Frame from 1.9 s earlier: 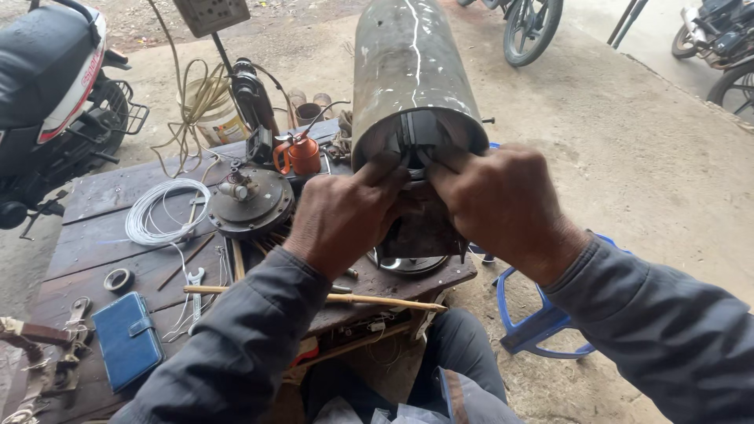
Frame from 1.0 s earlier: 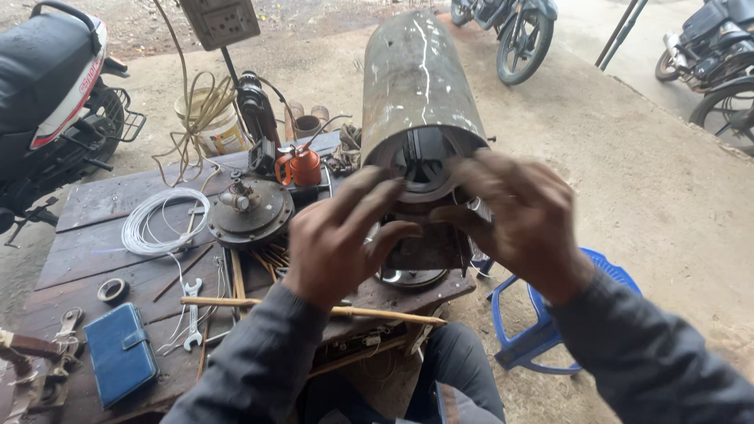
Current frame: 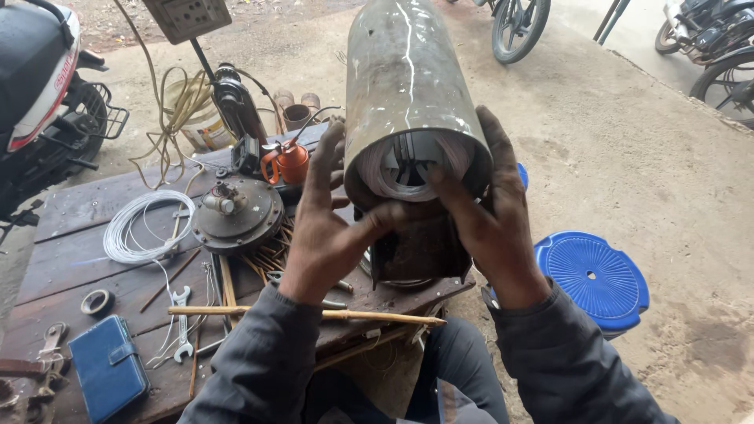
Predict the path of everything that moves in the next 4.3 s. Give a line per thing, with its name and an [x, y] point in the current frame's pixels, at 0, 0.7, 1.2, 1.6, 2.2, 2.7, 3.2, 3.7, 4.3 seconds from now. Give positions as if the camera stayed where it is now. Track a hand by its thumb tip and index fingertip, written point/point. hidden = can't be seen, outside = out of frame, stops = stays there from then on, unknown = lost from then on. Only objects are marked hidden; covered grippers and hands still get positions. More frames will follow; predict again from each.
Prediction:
grey-green cylindrical motor stator on swivel stand: [412, 94] [398, 65] [398, 56] [406, 66] [441, 56] [469, 45] [459, 49] [512, 32] [481, 0]
left hand: [402, 208]/[342, 120] [395, 125]/[361, 83] [398, 116]/[356, 77] [406, 107]/[366, 66] [429, 97]/[403, 60] [453, 100]/[417, 61] [412, 105]/[382, 78] [471, 88]/[460, 61] [468, 82]/[465, 64]
right hand: [431, 177]/[476, 109] [411, 118]/[449, 55] [423, 137]/[412, 118] [433, 118]/[426, 109] [448, 91]/[447, 89] [463, 111]/[462, 93] [578, 94]/[585, 93] [564, 104]/[569, 99] [487, 82]/[483, 60]

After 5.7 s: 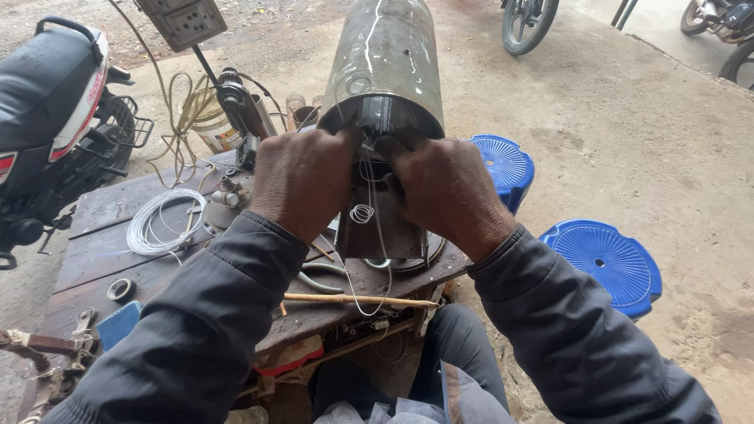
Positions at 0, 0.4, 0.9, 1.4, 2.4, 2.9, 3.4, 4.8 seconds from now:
loose white winding wire strand: [381, 241] [383, 232] [400, 219] [406, 206] [425, 193] [450, 171] [448, 170] [442, 187]
left hand: [353, 152]/[346, 150] [363, 142]/[357, 138] [383, 116]/[373, 111] [409, 96]/[403, 94] [427, 86]/[425, 73] [463, 67]/[447, 66] [466, 48]/[471, 58] [433, 96]/[432, 96]
right hand: [389, 182]/[377, 142] [380, 162]/[374, 118] [399, 127]/[392, 97] [430, 115]/[433, 97] [436, 79]/[429, 52] [449, 69]/[449, 38] [449, 66]/[450, 38] [457, 102]/[447, 74]

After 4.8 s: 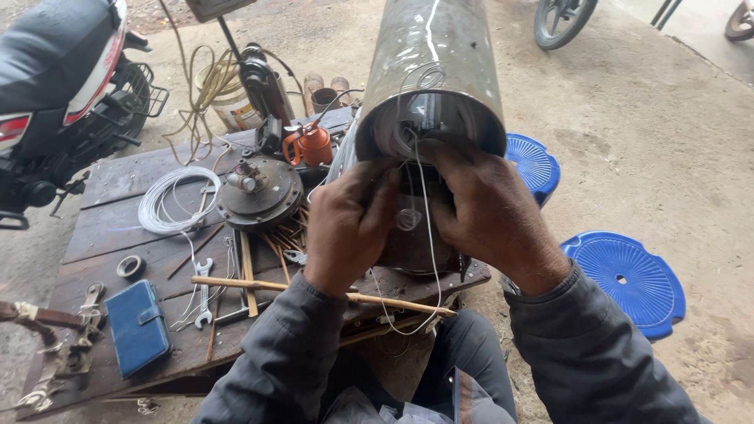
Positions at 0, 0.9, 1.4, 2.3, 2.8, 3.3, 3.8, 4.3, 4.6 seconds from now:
loose white winding wire strand: [431, 241] [460, 220] [460, 225] [452, 213] [476, 195] [488, 196] [475, 193] [468, 195] [454, 196]
left hand: [393, 179]/[394, 174] [436, 153]/[442, 151] [441, 166]/[428, 157] [433, 138]/[434, 121] [469, 124]/[463, 103] [472, 136]/[455, 130] [449, 136]/[454, 126] [452, 133]/[441, 130] [431, 130]/[431, 130]
right hand: [433, 193]/[417, 147] [458, 185]/[444, 134] [447, 195]/[441, 145] [447, 164]/[440, 128] [470, 148]/[462, 115] [473, 151]/[469, 123] [463, 150]/[460, 121] [459, 141]/[464, 106] [454, 153]/[449, 116]

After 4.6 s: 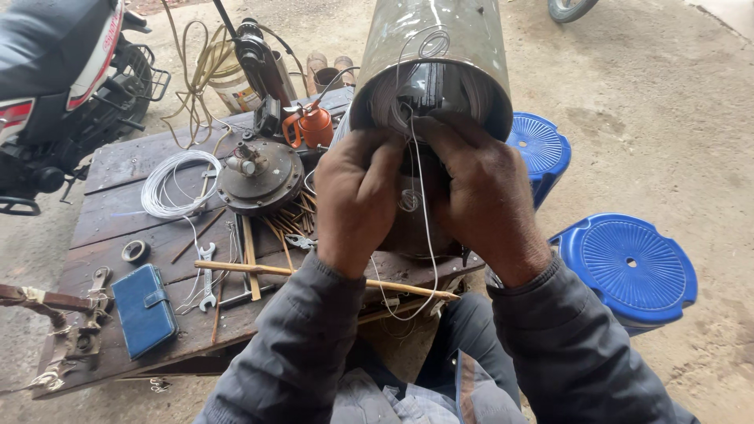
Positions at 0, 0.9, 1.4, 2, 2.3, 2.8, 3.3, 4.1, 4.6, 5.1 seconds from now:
loose white winding wire strand: [426, 230] [447, 232] [464, 224] [480, 213] [486, 200] [446, 238] [348, 326] [273, 349] [396, 319] [406, 321]
left hand: [392, 137]/[394, 136] [412, 136]/[409, 130] [431, 141]/[426, 117] [314, 165]/[308, 162] [306, 176]/[285, 161] [386, 172]/[415, 81] [338, 234]/[359, 213] [259, 257]/[271, 237] [358, 232]/[385, 194] outside/[388, 403]
right hand: [426, 169]/[416, 117] [449, 161]/[431, 109] [449, 149]/[447, 94] [464, 136]/[491, 40] [509, 147]/[532, 112] [441, 176]/[449, 157] [424, 209]/[411, 189] [400, 228]/[405, 213] [412, 240]/[420, 224] [413, 240]/[422, 231]

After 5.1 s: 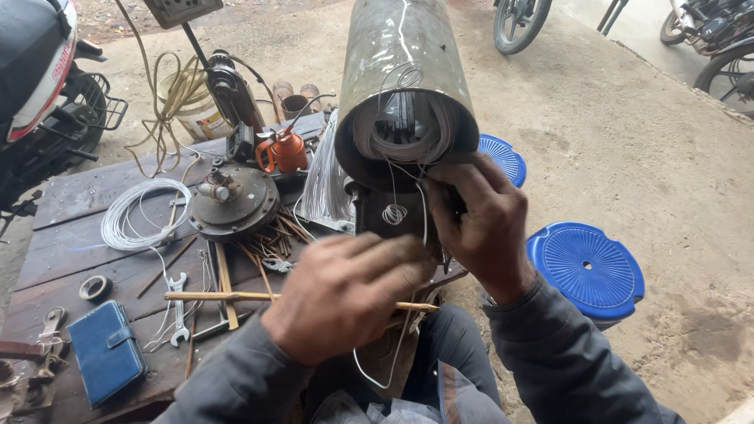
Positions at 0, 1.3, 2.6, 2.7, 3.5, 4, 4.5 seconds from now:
grey-green cylindrical motor stator on swivel stand: [404, 73] [412, 67] [398, 183] stops
pliers with grey-green handles: [282, 266] [282, 266] [282, 266] [280, 321] [245, 365] outside outside
long pointed bamboo stick: [295, 299] [295, 299] outside outside outside outside outside
loose white winding wire strand: [423, 241] [475, 253] [484, 364] stops
left hand: [405, 288]/[426, 267] [424, 191]/[431, 167] [239, 395]/[241, 382] [234, 416]/[243, 395] outside outside outside
right hand: [428, 179]/[434, 170] [448, 162]/[419, 135] outside/[343, 421] outside outside outside outside

